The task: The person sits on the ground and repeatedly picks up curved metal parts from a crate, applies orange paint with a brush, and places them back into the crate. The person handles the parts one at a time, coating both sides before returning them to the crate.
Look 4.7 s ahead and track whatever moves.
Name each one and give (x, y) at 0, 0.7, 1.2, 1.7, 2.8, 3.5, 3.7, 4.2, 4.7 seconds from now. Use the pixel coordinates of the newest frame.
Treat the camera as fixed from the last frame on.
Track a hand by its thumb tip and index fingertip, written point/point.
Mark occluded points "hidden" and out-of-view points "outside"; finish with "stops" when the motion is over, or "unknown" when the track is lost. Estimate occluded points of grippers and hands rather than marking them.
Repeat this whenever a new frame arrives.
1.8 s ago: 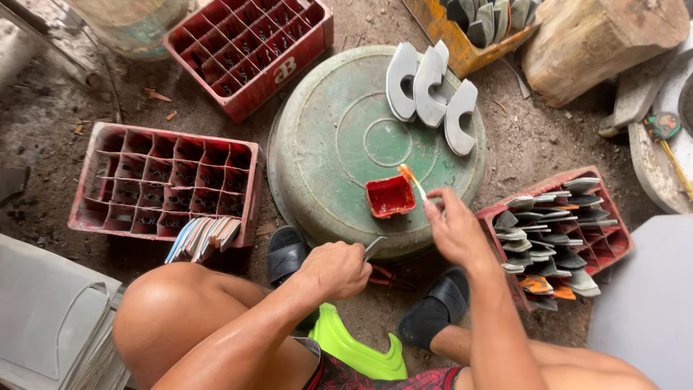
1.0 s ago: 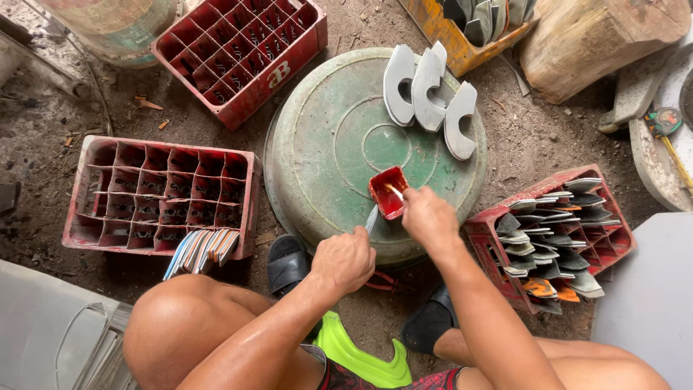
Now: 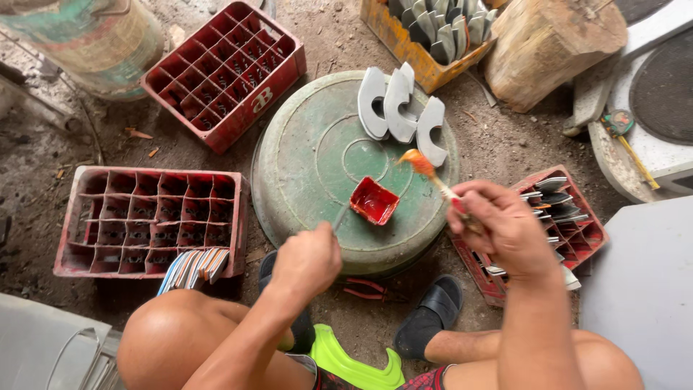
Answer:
orange-stained toothbrush: (444, 190) (433, 175) (434, 166) (443, 165) (420, 190) (392, 222) (387, 208) (407, 185) (422, 174)
curved gray metal part: (339, 220) (366, 192) (364, 186) (361, 186) (362, 192) (363, 197) (360, 196) (354, 195) (349, 185)
left hand: (333, 236)/(324, 239) (360, 222)/(373, 219) (357, 223)/(368, 223) (352, 224)/(364, 224) (328, 229)/(347, 228) (305, 244)/(346, 230) (310, 250)/(339, 229) (306, 237)/(336, 226) (302, 226)/(329, 224)
right hand: (474, 198)/(456, 196) (436, 195)/(442, 172) (438, 188)/(443, 164) (444, 187)/(451, 164) (429, 215)/(429, 190) (411, 242)/(402, 220) (406, 233)/(401, 208) (415, 213)/(416, 185) (430, 208)/(431, 177)

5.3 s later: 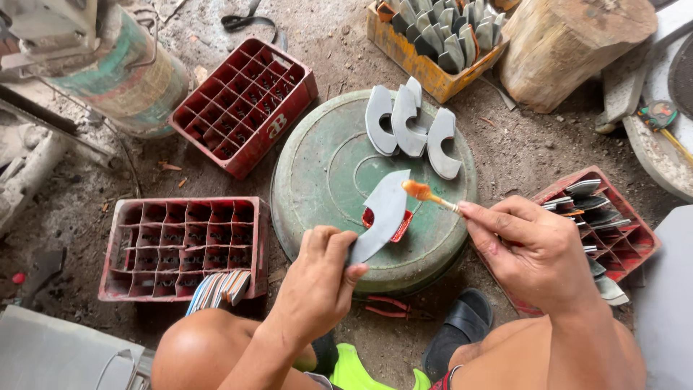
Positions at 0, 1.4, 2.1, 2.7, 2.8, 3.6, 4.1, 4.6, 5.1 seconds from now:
orange-stained toothbrush: (446, 204) (454, 191) (433, 204) (434, 208) (461, 182) (405, 254) (413, 239) (383, 260) (395, 250)
curved gray metal part: (383, 220) (401, 228) (393, 224) (393, 222) (395, 223) (382, 214) (378, 206) (370, 209) (370, 208)
left hand: (362, 265)/(350, 237) (372, 279)/(365, 243) (364, 272)/(361, 238) (362, 272)/(357, 237) (364, 273)/(358, 240) (339, 272)/(336, 210) (337, 269)/(335, 212) (329, 256)/(313, 205) (330, 264)/(316, 206)
right hand: (470, 229)/(463, 204) (478, 214)/(472, 192) (450, 232)/(445, 206) (456, 231)/(448, 208) (481, 210)/(478, 186) (433, 275)/(418, 251) (436, 261)/(426, 240) (408, 280)/(394, 258) (419, 270)/(407, 249)

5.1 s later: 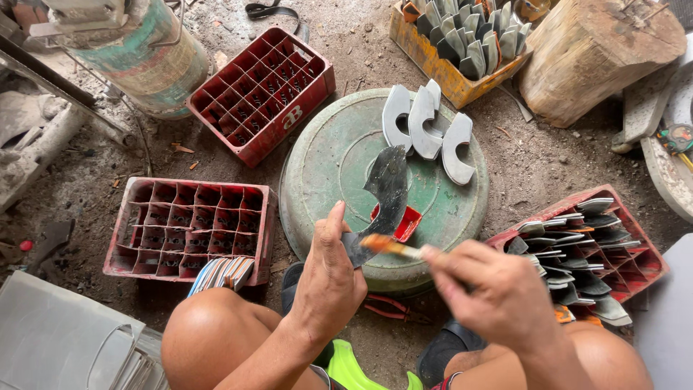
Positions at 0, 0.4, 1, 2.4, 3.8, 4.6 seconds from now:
orange-stained toothbrush: (410, 251) (425, 247) (441, 233) (401, 234) (418, 249) (422, 237)
curved gray metal part: (388, 208) (386, 209) (404, 234) (381, 264) (395, 261) (380, 257)
left hand: (342, 261)/(336, 202) (343, 260)/(333, 202) (386, 280)/(354, 206) (389, 300)/(371, 273) (381, 292)/(409, 272) (377, 295)/(397, 269)
right hand: (433, 273)/(422, 252) (449, 267)/(440, 243) (409, 276)/(434, 272) (410, 246)/(412, 239) (439, 271)/(432, 246) (439, 260)/(436, 233)

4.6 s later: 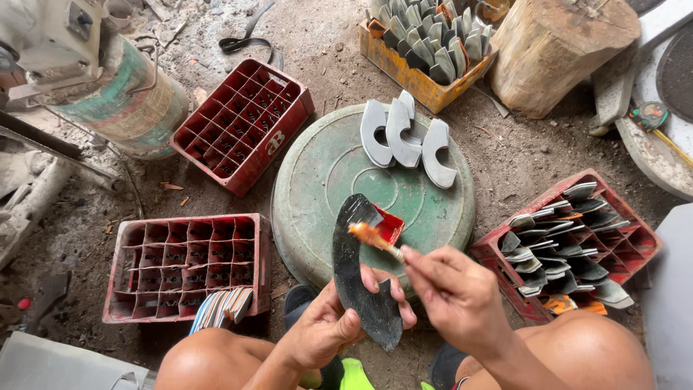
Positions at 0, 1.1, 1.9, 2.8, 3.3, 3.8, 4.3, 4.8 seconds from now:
orange-stained toothbrush: (394, 251) (398, 270) (415, 243) (412, 230) (441, 201) (400, 357) (458, 342) outside
curved gray metal part: (353, 276) (366, 252) (370, 265) (353, 251) (357, 252) (372, 282) (460, 310) (684, 238)
left hand: (352, 316)/(373, 286) (341, 288)/(344, 251) (342, 296)/(348, 263) (332, 292)/(333, 252) (332, 291)/(332, 254) (360, 269)/(380, 272) (431, 256)/(470, 292) (482, 325)/(478, 318)
right hand: (413, 272)/(407, 245) (420, 281)/(408, 264) (435, 253)/(426, 236) (434, 250)/(423, 232) (451, 219)/(453, 194) (385, 344)/(374, 313) (486, 337)/(482, 303) (669, 246)/outside

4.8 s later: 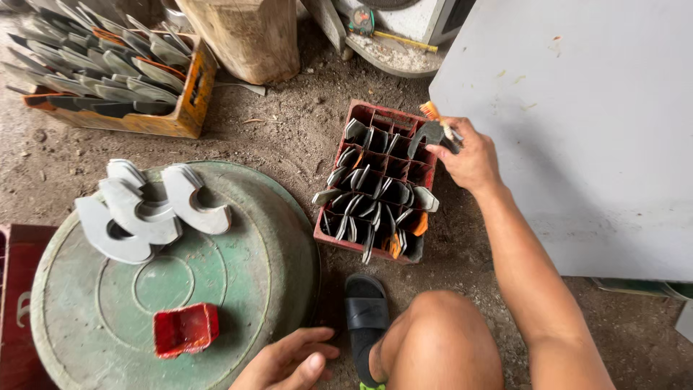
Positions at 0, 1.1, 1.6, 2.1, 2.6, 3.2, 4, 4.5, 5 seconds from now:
orange-stained toothbrush: (445, 128) (401, 154) (410, 139) (201, 222) (182, 194) (126, 376) (135, 357) (235, 227) (147, 331)
curved gray metal part: (431, 134) (413, 162) hidden hidden hidden hidden hidden hidden hidden
thin stack of curved light gray metal parts: (188, 203) (188, 203) (188, 203) (188, 203) (177, 193) outside outside outside outside
curved orange and black metal part: hidden hidden hidden hidden hidden outside outside (214, 306) (85, 388)
left hand: (319, 359)/(330, 334) (270, 354)/(285, 349) (292, 365)/(284, 347) outside/(218, 384) outside outside/(119, 377) outside outside outside
right hand: (427, 148)/(442, 123) (404, 167)/(416, 150) (399, 164)/(412, 132) (219, 234)/(222, 217) (204, 221)/(213, 206) outside outside (229, 254)/(239, 251) (140, 365)/(148, 319)

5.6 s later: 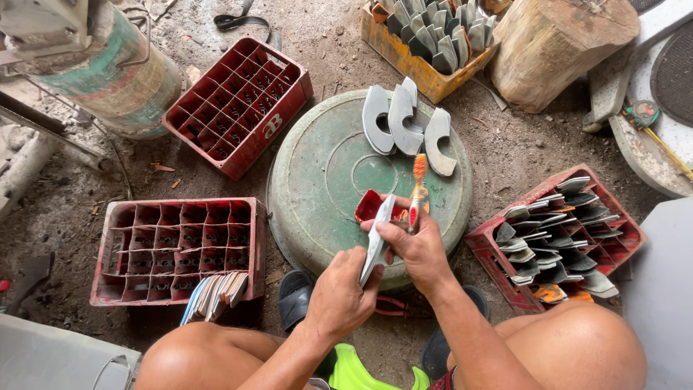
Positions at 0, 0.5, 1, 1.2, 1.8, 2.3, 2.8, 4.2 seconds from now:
orange-stained toothbrush: (416, 198) (423, 194) (412, 188) (402, 204) (392, 214) (391, 218) (440, 199) (406, 177)
thin stack of curved light gray metal parts: (377, 238) (378, 232) (372, 235) (357, 252) (365, 251) (365, 249) (357, 254) (337, 209)
left hand: (378, 269)/(367, 258) (370, 263)/(364, 256) (369, 265)/(359, 264) (354, 270)/(347, 274) (357, 274)/(350, 268) (358, 272)/(351, 266) (356, 267)/(344, 273) (303, 238)/(342, 254)
right hand: (384, 222)/(385, 196) (394, 208)/(396, 189) (394, 210)/(390, 192) (409, 217)/(413, 209) (399, 222)/(395, 215) (399, 230)/(401, 220) (468, 203)/(441, 201) (414, 206)/(411, 181)

